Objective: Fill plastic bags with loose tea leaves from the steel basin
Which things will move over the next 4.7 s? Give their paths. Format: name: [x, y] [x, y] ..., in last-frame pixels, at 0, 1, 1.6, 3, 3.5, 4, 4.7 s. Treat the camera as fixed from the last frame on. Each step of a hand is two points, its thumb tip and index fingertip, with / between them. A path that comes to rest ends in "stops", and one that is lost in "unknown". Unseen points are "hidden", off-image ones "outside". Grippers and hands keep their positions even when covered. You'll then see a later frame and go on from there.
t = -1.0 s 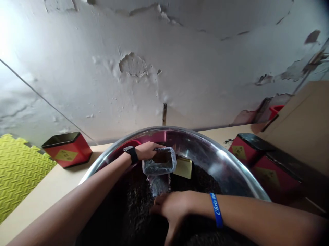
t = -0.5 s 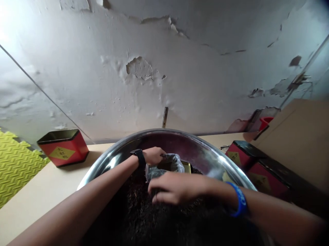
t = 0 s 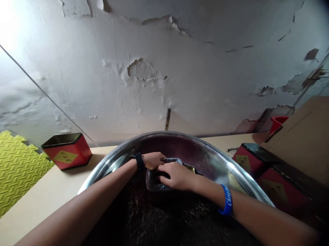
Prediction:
tea tin lined with a clear plastic bag: [162, 176] [162, 177] [162, 175] [167, 170] [164, 174] stops
left hand: [165, 164]/[165, 168] [164, 165]/[162, 169] [165, 164]/[164, 168] [167, 163]/[172, 163] [164, 161]/[171, 161] [164, 161]/[172, 161] [162, 167]/[175, 164]
right hand: [160, 178]/[160, 176] [161, 176]/[161, 177] [161, 175]/[162, 175] [160, 210]/[150, 205] [163, 181]/[160, 174] [159, 181]/[159, 176] [152, 204]/[146, 198]

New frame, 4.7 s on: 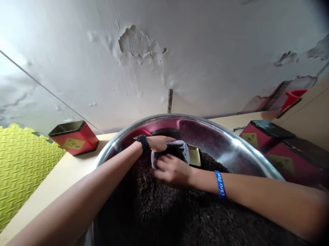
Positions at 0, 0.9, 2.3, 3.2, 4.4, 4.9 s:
right hand: [158, 179]/[153, 175] [122, 185]/[123, 183] [176, 208]/[157, 209] [167, 163]/[166, 157] [173, 159]/[170, 157] [179, 160]/[175, 159]

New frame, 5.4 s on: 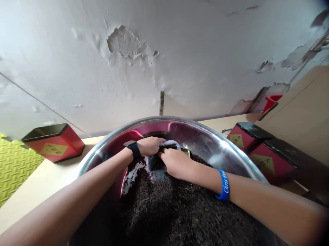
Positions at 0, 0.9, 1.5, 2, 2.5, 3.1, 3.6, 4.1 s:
tea tin lined with a clear plastic bag: [161, 155] [162, 153] [161, 141] [161, 141] [162, 140] [166, 146] [165, 149] [164, 146]
right hand: [166, 163]/[160, 159] [161, 177]/[162, 166] [174, 131]/[173, 139] [177, 137]/[173, 139] [177, 133]/[171, 130] [144, 176]/[147, 172] outside/[137, 242] [154, 154]/[155, 152]

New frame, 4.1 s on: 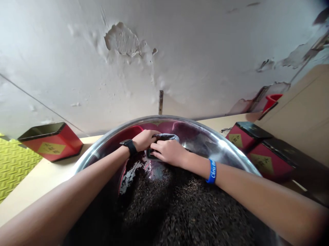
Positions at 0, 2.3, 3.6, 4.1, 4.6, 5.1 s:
tea tin lined with a clear plastic bag: [162, 146] [149, 150] [152, 161] stops
left hand: [158, 138]/[164, 137] [141, 141]/[143, 141] [163, 153]/[165, 148] stops

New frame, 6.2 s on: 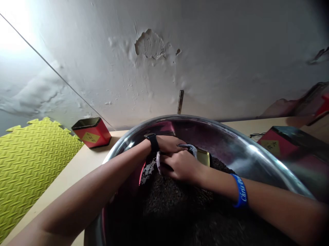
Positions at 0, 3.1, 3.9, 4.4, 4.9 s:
right hand: [161, 171]/[162, 168] [183, 238]/[164, 214] [163, 171]/[163, 168] [161, 186]/[164, 184] outside/[163, 224]

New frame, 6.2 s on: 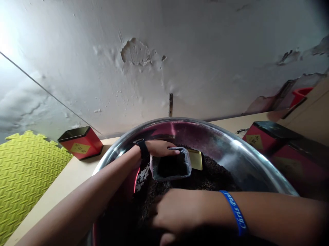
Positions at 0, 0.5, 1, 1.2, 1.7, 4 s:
right hand: outside/[158, 226] outside [157, 211]/[152, 201] [155, 185]/[153, 175] [160, 175]/[160, 172] outside

